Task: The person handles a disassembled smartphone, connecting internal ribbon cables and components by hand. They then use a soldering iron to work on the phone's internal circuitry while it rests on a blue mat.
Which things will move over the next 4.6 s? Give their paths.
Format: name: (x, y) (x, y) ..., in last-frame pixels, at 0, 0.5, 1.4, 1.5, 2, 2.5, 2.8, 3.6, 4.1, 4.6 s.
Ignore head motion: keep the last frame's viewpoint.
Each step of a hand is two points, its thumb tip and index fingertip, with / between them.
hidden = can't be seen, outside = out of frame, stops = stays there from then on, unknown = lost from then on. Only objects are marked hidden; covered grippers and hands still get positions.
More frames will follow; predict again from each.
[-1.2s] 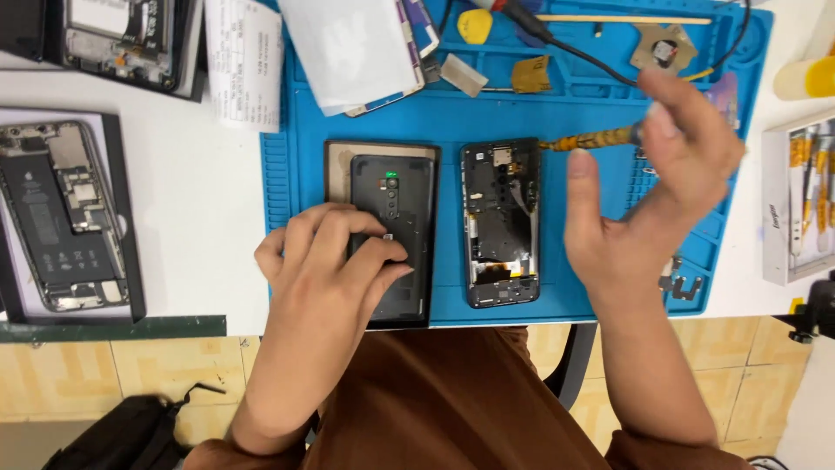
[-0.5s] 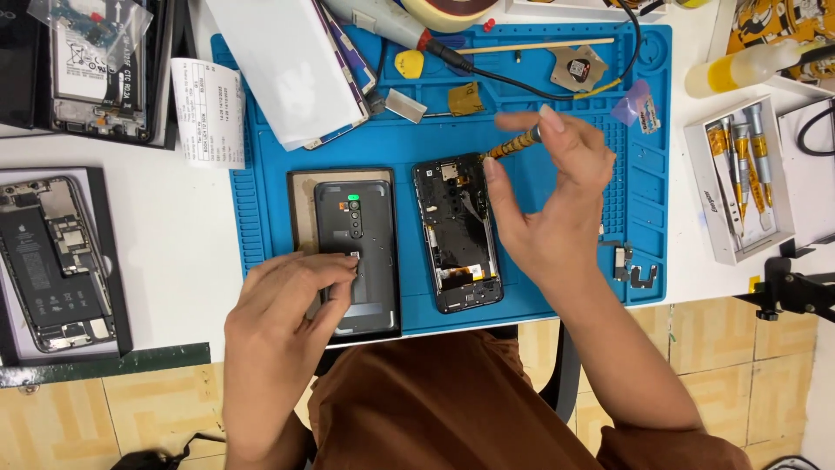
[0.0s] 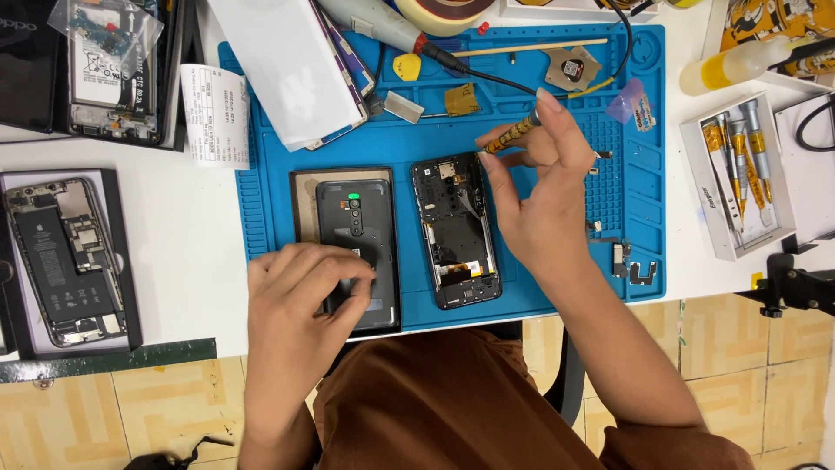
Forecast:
yellow patterned precision screwdriver: (513, 133) (552, 147) (497, 242) (492, 245) (471, 262) (479, 128) (458, 136) (450, 145) (461, 142) (448, 144)
left hand: (367, 276)/(371, 282) (377, 282)/(355, 273) (407, 284)/(321, 293) (403, 283)/(319, 293) (397, 285)/(334, 295) (447, 406)/(457, 385) (395, 411)/(424, 370) (354, 275)/(344, 265) (354, 279)/(353, 273) (370, 305)/(356, 293)
right hand: (486, 157)/(538, 109) (508, 165)/(594, 124) (448, 265)/(551, 207) (447, 265)/(547, 215) (433, 275)/(516, 252) (454, 154)/(507, 101) (438, 157)/(474, 113) (448, 152)/(471, 113) (449, 158)/(481, 111) (435, 159)/(463, 117)

